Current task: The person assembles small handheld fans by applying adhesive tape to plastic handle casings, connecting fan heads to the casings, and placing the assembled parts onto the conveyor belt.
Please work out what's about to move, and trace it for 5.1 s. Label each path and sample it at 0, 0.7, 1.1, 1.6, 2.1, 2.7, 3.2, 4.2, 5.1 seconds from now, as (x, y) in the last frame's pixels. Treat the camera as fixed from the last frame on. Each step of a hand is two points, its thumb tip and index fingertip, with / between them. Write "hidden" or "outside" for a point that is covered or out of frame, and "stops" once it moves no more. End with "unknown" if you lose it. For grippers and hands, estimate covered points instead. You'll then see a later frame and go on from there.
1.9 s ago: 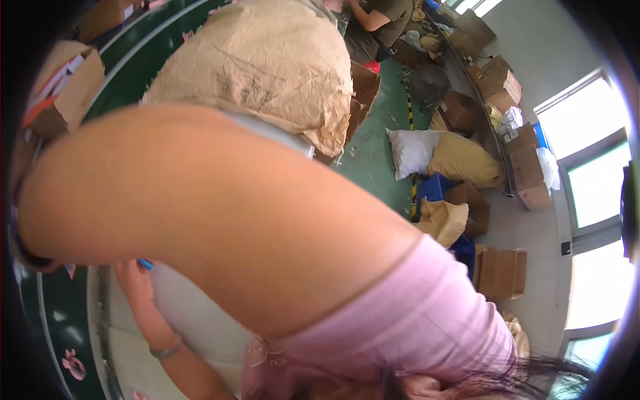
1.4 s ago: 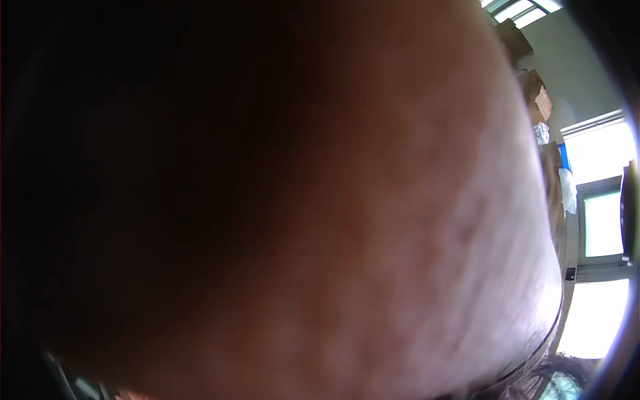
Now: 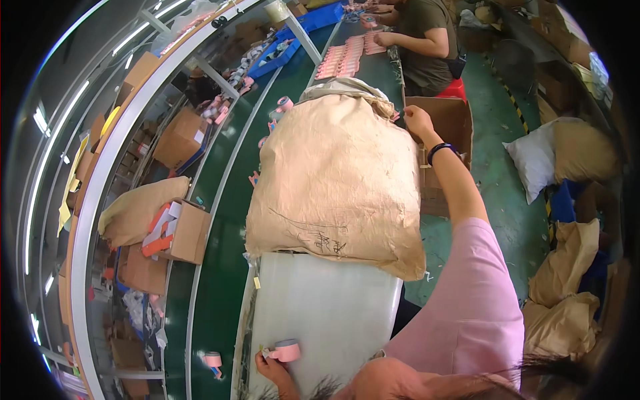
pink handle casing: hidden hidden (401, 69) (298, 244) (245, 363) (246, 354) (255, 352) (257, 359) (274, 359)
left hand: (266, 354)/(264, 349) (275, 355)/(273, 351) (274, 354)/(272, 351) (270, 349)/(254, 348) (243, 363)/(247, 349) (246, 355)/(249, 343) (242, 362)/(246, 344) (247, 363)/(249, 350) (248, 355)/(270, 339)
right hand: (404, 115)/(405, 111) (398, 109)/(398, 105) (405, 80)/(404, 77) (321, 251)/(314, 250) (266, 367)/(262, 367) (266, 358)/(262, 359) (247, 350)/(245, 349) (274, 351)/(269, 353) (282, 363)/(270, 365)

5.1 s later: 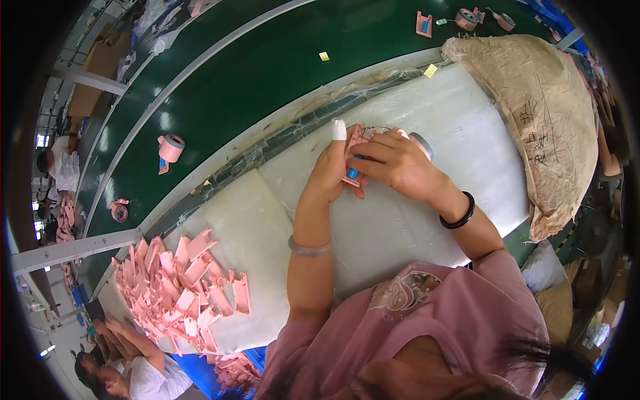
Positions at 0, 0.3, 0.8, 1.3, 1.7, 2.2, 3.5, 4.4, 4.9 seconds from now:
pink fan head with grey rim: (420, 146) (420, 146) hidden hidden hidden hidden hidden (373, 144) (375, 132)
pink handle casing: (354, 157) (354, 155) (358, 148) (352, 147) (356, 141) (361, 143) (363, 139) (334, 143) (340, 148)
left hand: (336, 121)/(365, 128) (333, 121)/(364, 127) (364, 140)/(365, 119) (353, 132)/(361, 117) (356, 141)/(362, 116) (363, 146)/(371, 121) (362, 134)/(370, 124) (340, 127)/(339, 123) (335, 128)/(336, 128)
right hand: (374, 174)/(357, 162) (373, 173)/(353, 159) (383, 140)/(380, 119) (382, 136)/(378, 129) (382, 140)/(378, 134) (385, 145)/(379, 136) (379, 146)/(377, 137) (369, 164)/(364, 119) (367, 142)/(374, 100)

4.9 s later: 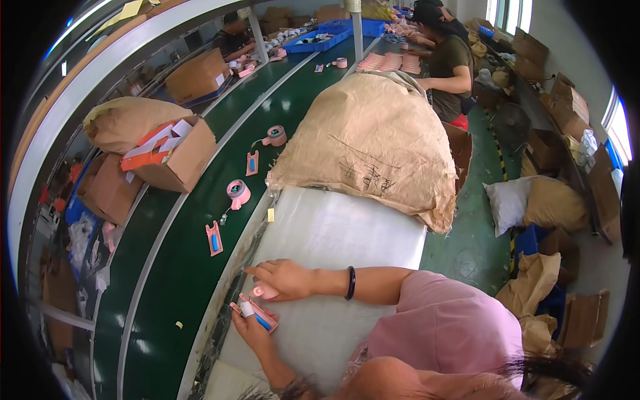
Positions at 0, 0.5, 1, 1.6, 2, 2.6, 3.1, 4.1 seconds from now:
pink fan head with grey rim: (265, 290) (265, 290) (263, 290) (265, 288) (253, 294) (204, 318) (220, 297) (216, 295)
pink handle casing: (257, 314) (255, 316) (255, 314) (259, 315) (252, 312) (217, 325) (235, 318) (237, 312)
left hand: (243, 304)/(246, 303) (244, 305)/(244, 305) (245, 306)/(244, 304) (249, 305)/(249, 304) (238, 302)/(246, 295) (225, 304)/(228, 298) (237, 302)/(238, 297) (238, 303)/(236, 296)
right hand: (268, 298)/(249, 271) (267, 301)/(248, 274) (268, 301)/(248, 272) (270, 300)/(255, 276) (274, 296)/(257, 269) (242, 292)/(220, 267) (248, 287)/(229, 263) (246, 281)/(227, 264)

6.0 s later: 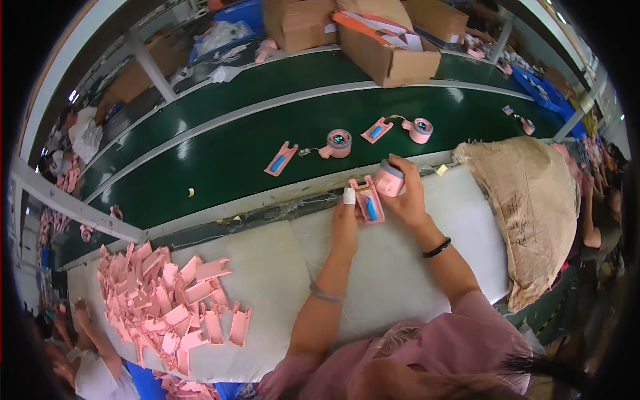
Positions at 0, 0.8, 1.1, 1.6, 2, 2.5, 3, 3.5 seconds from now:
pink fan head with grey rim: (390, 179) (242, 134) stops
pink handle casing: (367, 201) (248, 128) stops
pink fan head with grey rim: (338, 143) (335, 140) (358, 164) (412, 226) (414, 225) (415, 230) hidden hidden
pink handle casing: (281, 159) (281, 159) (297, 161) (389, 202) (390, 204) (370, 209) (356, 216) (360, 213)
left hand: (346, 190)/(358, 188) (368, 200)/(373, 189) (368, 203)/(364, 188) (392, 220)/(388, 193) (399, 221)/(388, 193) (365, 199)/(372, 198) (355, 205)/(361, 198) (366, 215)/(364, 194)
right hand: (378, 187)/(393, 159) (301, 156)/(309, 150) (315, 162)/(325, 155) (395, 199)/(406, 203) (399, 192)/(404, 197) (400, 208)/(400, 203) (384, 200)/(382, 193) (376, 208)/(376, 202)

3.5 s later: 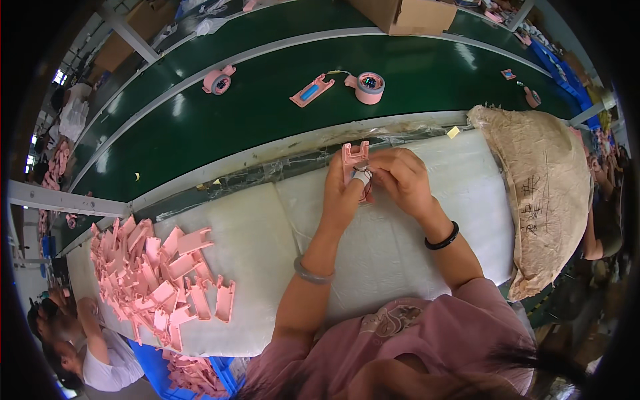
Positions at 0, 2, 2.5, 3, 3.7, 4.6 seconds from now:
pink fan head with grey rim: hidden (381, 184) (381, 184) (381, 184) (380, 162) (385, 153)
pink handle casing: (357, 170) (362, 170) (365, 168) (365, 169) (347, 165) (336, 174)
left hand: (362, 175)/(362, 150) (366, 179)/(368, 151) (371, 171)/(368, 152) (364, 166)/(368, 154) (345, 155)/(346, 154) (343, 159)/(341, 159)
right hand: (375, 168)/(375, 162) (381, 168)/(380, 163) (380, 174)/(379, 162) (376, 177)/(375, 164) (375, 180)/(380, 135) (376, 170)/(390, 119)

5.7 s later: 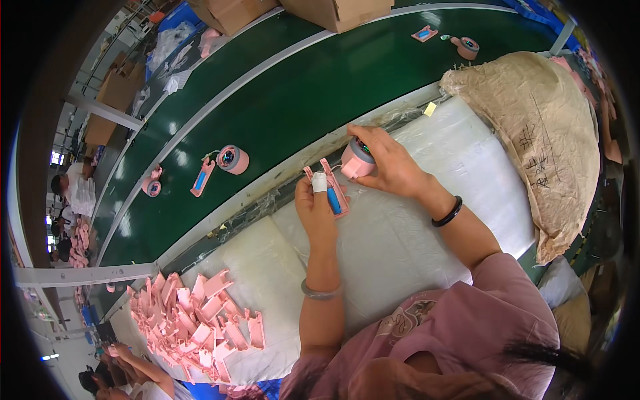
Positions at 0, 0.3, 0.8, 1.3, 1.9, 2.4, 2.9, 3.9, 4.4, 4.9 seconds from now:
pink handle casing: (328, 189) (330, 190) (330, 189) (333, 192) (333, 192) (335, 194) (333, 193) (338, 186) (347, 190) (347, 185)
left hand: (320, 176)/(322, 177) (322, 175)/(325, 175) (324, 176)/(323, 173) (326, 176)/(327, 173) (325, 174)/(329, 176) (326, 174)/(326, 178) (324, 173)/(323, 181) (324, 170)/(326, 170) (339, 171)/(340, 173) (328, 169)/(329, 166)

